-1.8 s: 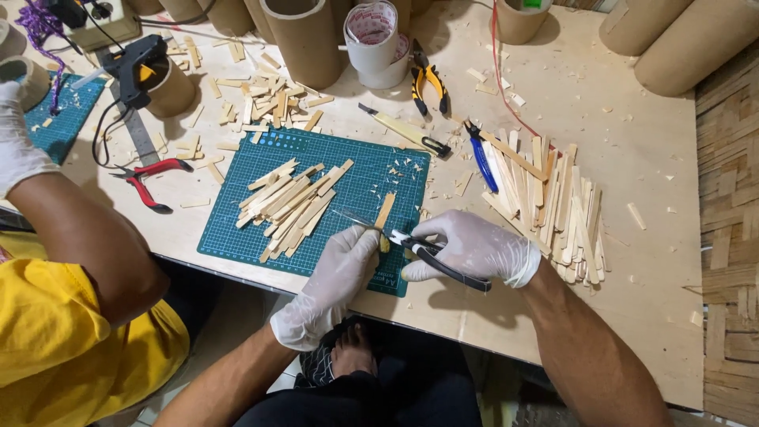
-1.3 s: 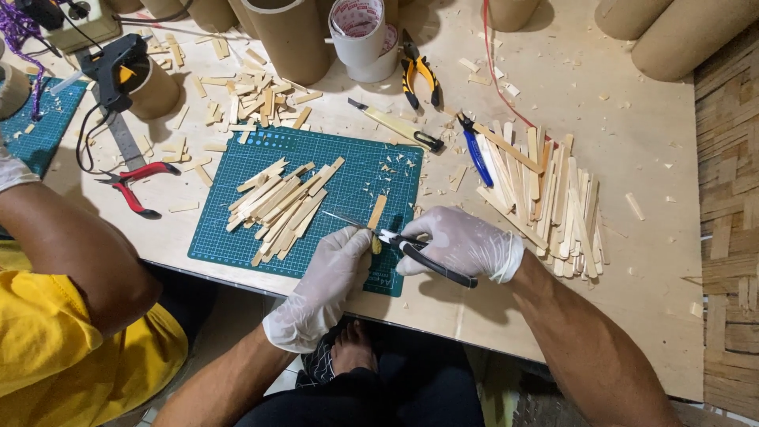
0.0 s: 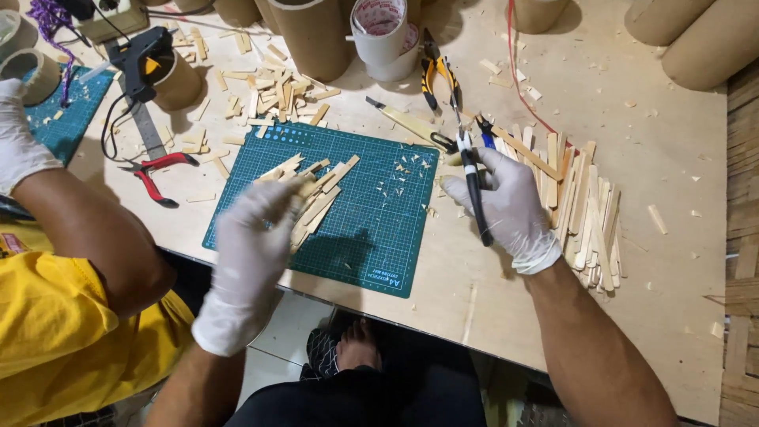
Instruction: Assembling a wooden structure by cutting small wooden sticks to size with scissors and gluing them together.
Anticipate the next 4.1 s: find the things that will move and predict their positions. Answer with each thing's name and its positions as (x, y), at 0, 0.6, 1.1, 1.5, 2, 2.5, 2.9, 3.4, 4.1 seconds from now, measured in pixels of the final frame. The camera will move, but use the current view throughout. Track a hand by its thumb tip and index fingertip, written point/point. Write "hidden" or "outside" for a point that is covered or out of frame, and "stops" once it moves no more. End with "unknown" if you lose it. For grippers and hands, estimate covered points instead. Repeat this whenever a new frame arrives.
black and white scissors: (466, 152) (588, 109) (555, 132) (488, 178) (515, 136) (432, 165) (435, 166) (431, 176) (436, 163)
flat wooden craft stick: (301, 184) (287, 181) (303, 174) (287, 194) stops
flat wooden craft stick: hidden hidden hidden hidden hidden (398, 226) (398, 215) (396, 218) (396, 210)
left hand: (305, 195)/(311, 181) (299, 188)/(294, 176) (315, 183)/(314, 168) (377, 225)/(381, 213) (383, 224)/(382, 206) (404, 242)/(404, 225) (413, 233)/(407, 218) (402, 229)/(396, 211) (404, 226)/(398, 209)
right hand: (439, 183)/(449, 162) (569, 157)/(584, 126) (563, 157)/(565, 133) (507, 193)/(504, 183) (487, 188)/(505, 143) (396, 223)/(401, 181) (393, 210)/(405, 169) (391, 218)/(404, 172) (389, 214)/(406, 166)

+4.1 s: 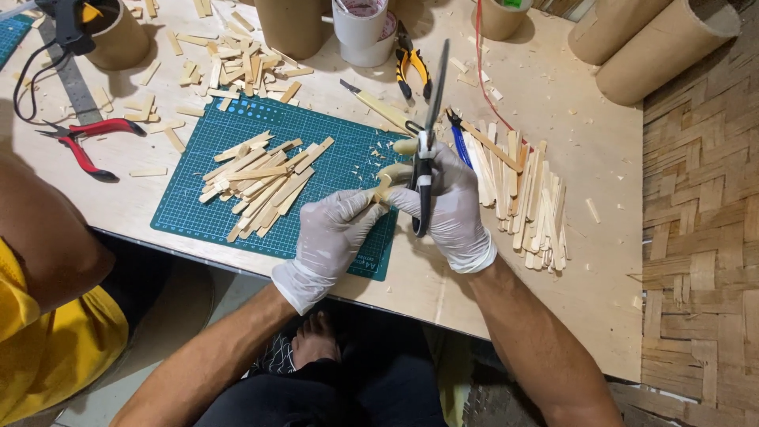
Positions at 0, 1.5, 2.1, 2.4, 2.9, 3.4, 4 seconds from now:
black and white scissors: (426, 145) (419, 191) (392, 210) (391, 213) stops
flat wooden craft stick: (381, 191) (343, 159) (368, 180) (367, 185) (366, 192) (368, 186) (375, 192)
left hand: (386, 209)/(380, 192) (336, 177)/(349, 176) (355, 202)/(368, 212) (357, 204)/(366, 220) (361, 216)/(367, 220) (361, 210)/(367, 218) (368, 216)/(372, 222)
right hand: (377, 193)/(395, 147) (393, 233)/(396, 202) (388, 249)/(383, 215) (383, 247)/(382, 220) (396, 249)/(399, 238) (393, 250)/(394, 237) (394, 249)/(402, 242)

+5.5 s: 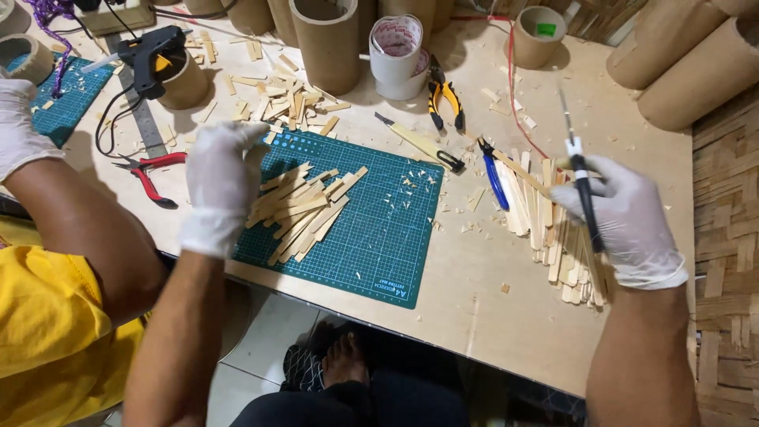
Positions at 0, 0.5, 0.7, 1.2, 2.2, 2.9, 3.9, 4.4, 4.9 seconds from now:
black and white scissors: (576, 158) (619, 157) (591, 164) (604, 164) (622, 180) (558, 191) (615, 151) (608, 151) (606, 168)
left hand: (268, 146)/(269, 124) (267, 125)/(262, 117) (267, 109)/(260, 94) (333, 199)/(321, 190) (354, 216)/(347, 200) (326, 220)/(315, 221) (340, 215)/(334, 213) (368, 198)/(367, 185) (325, 201)/(323, 192)
right hand: (551, 191)/(551, 173) (587, 190)/(612, 166) (574, 193)/(588, 165) (597, 191)/(598, 178) (604, 217)/(609, 206) (558, 185)/(557, 205) (594, 184)/(616, 152) (565, 186)/(592, 152) (580, 201)/(607, 182)

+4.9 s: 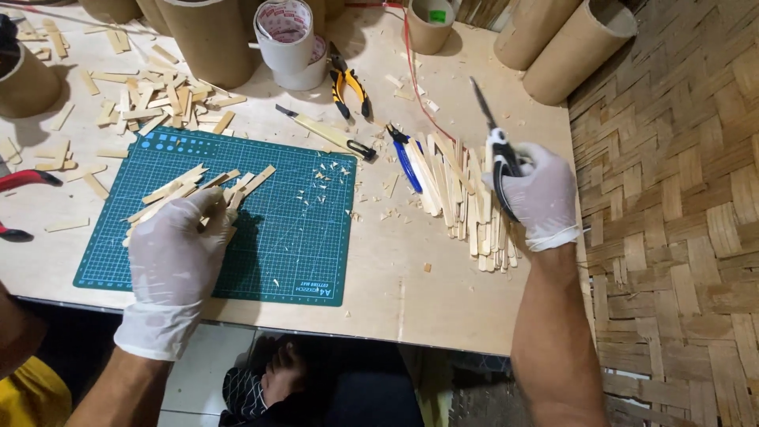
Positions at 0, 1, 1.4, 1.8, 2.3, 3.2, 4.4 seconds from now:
black and white scissors: (498, 142) (460, 155) (412, 167) (369, 191) (377, 194) (357, 201) (314, 196)
flat wooden craft stick: hidden hidden (353, 188) (325, 212) (324, 220) (303, 214) (309, 216)
left hand: (226, 207)/(222, 197) (320, 241)/(312, 229) (333, 236)/(328, 217) (338, 232)/(338, 216) (347, 239)/(347, 222) (307, 231)/(311, 218) (305, 231)/(310, 228)
right hand: (481, 175)/(501, 155) (447, 195)/(459, 166) (381, 224)/(387, 172) (341, 249)/(341, 198) (344, 249)/(344, 188) (326, 234)/(352, 180) (294, 236)/(311, 174)

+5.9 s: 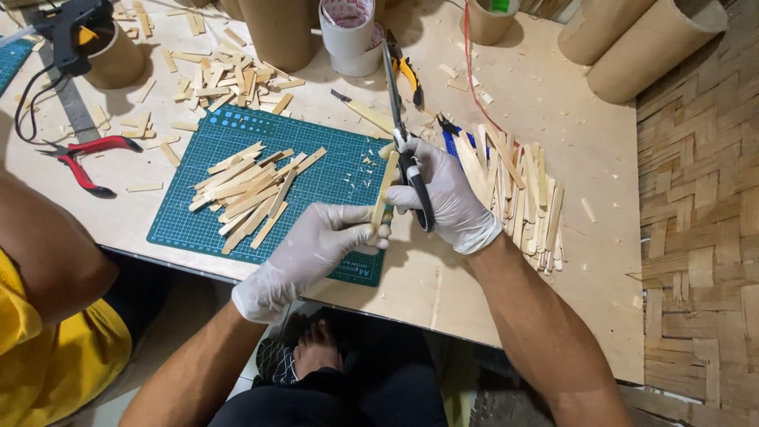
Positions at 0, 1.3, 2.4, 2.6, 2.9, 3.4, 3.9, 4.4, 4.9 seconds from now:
black and white scissors: (403, 142) (407, 225) (367, 241) (367, 239) (371, 238) (393, 229) (464, 172) (588, 121) (486, 158)
flat wooden craft stick: (384, 192) (324, 198) (345, 214) (343, 216) (343, 217) (344, 233) (244, 166) hidden hidden
short cut piece of wooden stick: hidden hidden hidden hidden hidden (317, 194) (317, 194) (322, 195) (389, 206)
left hand: (381, 233)/(390, 215) (313, 217)/(335, 230) (343, 238)/(352, 246) (342, 237)/(350, 242) (343, 237)/(349, 243) (346, 239)/(356, 251) (242, 179)/(245, 168) (331, 199)/(319, 196) (421, 184)/(413, 139)
right hand: (383, 199)/(392, 156) (404, 262)/(396, 225) (363, 274)/(373, 269) (366, 271)/(382, 268) (374, 270)/(388, 268) (380, 264)/(392, 255) (439, 198)/(453, 166) (554, 147)/(574, 128) (476, 187)/(488, 158)

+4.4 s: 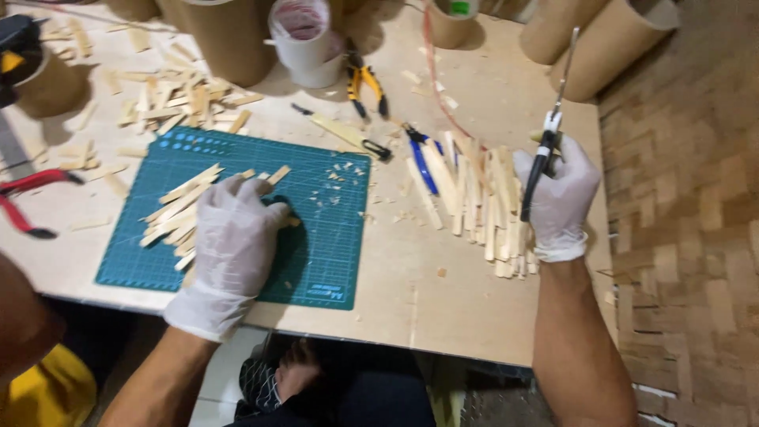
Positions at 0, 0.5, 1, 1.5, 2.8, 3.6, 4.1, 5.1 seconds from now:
black and white scissors: (551, 126) (454, 168) (423, 188) (456, 176) (357, 199) (368, 195) (362, 191) (367, 180)
short cut piece of wooden stick: (288, 217) (359, 223) (432, 230) (432, 230) hidden hidden hidden hidden
flat wooden craft stick: hidden hidden hidden hidden (318, 216) (341, 218) (351, 211) (353, 216)
left hand: (298, 221)/(285, 218) (388, 204)/(376, 157) (250, 225)/(238, 223) (242, 207)/(240, 205) (322, 236)/(320, 219) (341, 237)/(341, 225) (343, 235)/(349, 227) (351, 239)/(369, 248)
right hand: (521, 152)/(538, 133) (446, 199)/(456, 168) (430, 212)/(436, 188) (444, 207)/(451, 173) (326, 232)/(338, 182) (331, 226)/(338, 183) (339, 222)/(354, 178) (340, 232)/(351, 182)

